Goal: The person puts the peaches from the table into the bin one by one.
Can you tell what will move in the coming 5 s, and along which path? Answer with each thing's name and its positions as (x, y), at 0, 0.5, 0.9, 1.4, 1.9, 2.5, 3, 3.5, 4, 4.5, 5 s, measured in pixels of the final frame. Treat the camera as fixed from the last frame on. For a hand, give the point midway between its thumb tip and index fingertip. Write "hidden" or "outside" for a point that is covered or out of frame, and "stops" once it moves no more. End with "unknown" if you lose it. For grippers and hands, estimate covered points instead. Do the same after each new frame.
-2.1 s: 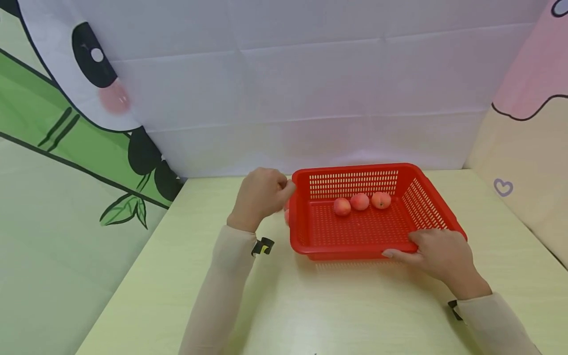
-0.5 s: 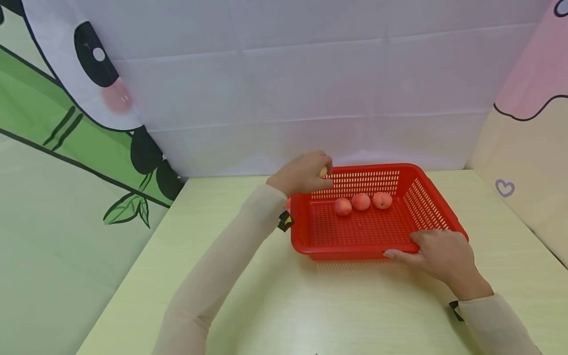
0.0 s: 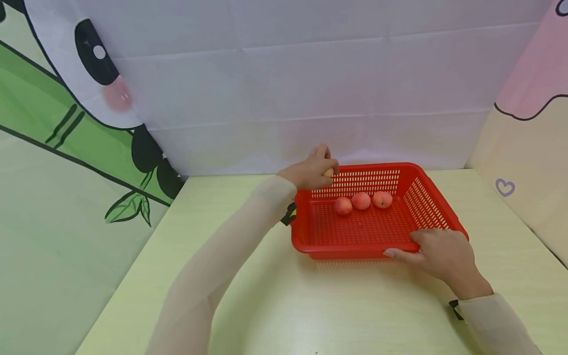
yellow-pink peach: (328, 173) (329, 177) (330, 179) (328, 184) (326, 195) (322, 203) (321, 207) (321, 207) (321, 207) (322, 209) (321, 212)
left hand: (325, 179) (330, 184) (330, 186) (325, 190) (324, 196) (320, 202) (317, 205) (317, 207) (318, 206) (320, 205) (323, 190)

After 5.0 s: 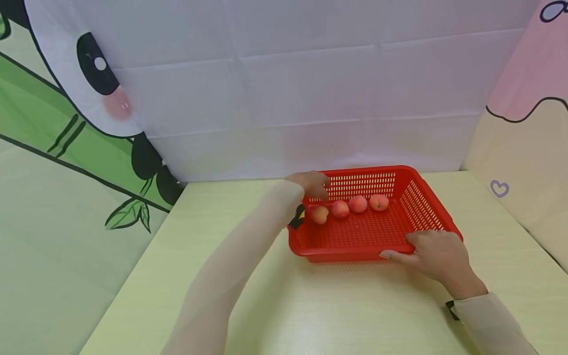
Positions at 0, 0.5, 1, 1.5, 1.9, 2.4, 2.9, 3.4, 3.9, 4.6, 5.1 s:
left hand: (320, 193) (280, 155) (271, 176) (273, 193) (275, 202) (275, 202) (274, 203) (275, 208) (272, 213) (266, 203) (263, 193)

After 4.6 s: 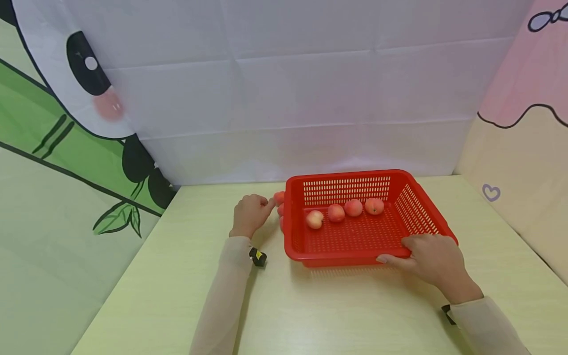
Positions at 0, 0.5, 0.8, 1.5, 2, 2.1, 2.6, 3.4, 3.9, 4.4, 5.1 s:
pink peach: (268, 204) (266, 196) (264, 190) (298, 182) (316, 176) (321, 174) (344, 171) (360, 189) (365, 202) (371, 208) (373, 214)
left hand: (261, 206) (259, 196) (263, 191) (294, 183) (309, 178) (314, 176) (336, 177) (355, 192) (360, 207) (367, 211) (368, 214)

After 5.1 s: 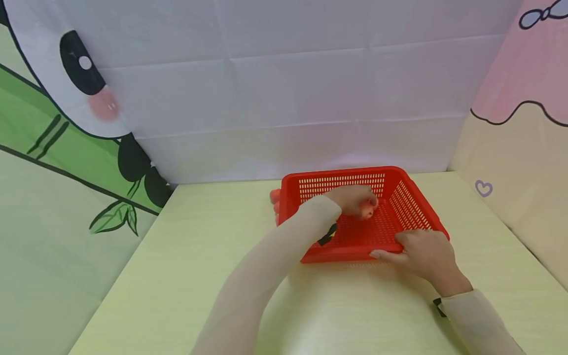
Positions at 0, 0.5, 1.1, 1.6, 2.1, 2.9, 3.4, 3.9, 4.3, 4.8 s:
left hand: (363, 211) (362, 215) (361, 218) (363, 217) (360, 196) (321, 117) (277, 121) (258, 167) (264, 191) (275, 202)

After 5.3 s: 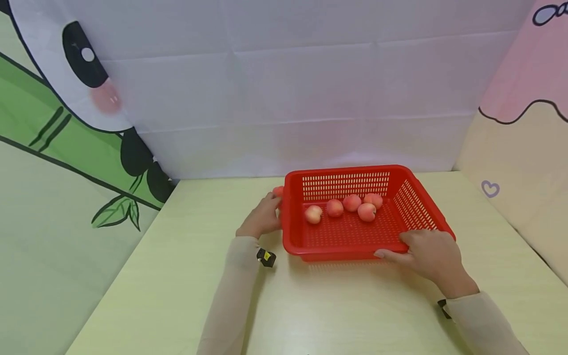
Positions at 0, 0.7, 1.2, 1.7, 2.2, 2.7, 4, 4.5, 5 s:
reddish-pink peach: hidden hidden hidden hidden hidden hidden (327, 168) (340, 175) (351, 187)
left hand: (284, 211) (293, 215) (288, 216) (264, 213) (261, 202) (259, 195) (325, 173) (338, 180) (351, 194)

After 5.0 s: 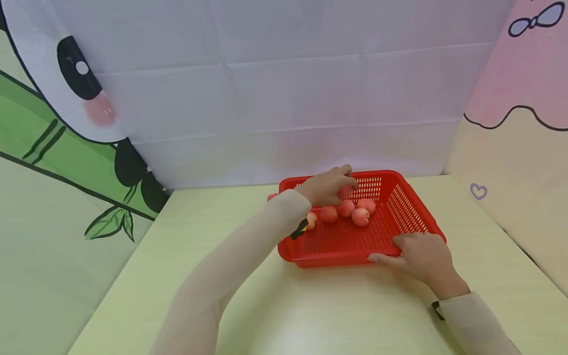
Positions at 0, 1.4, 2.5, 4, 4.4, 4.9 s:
reddish-pink peach: (344, 192) (346, 210) (348, 216) (346, 222) stops
left hand: (345, 199) (343, 216) (346, 221) (347, 221) (344, 225) (344, 200)

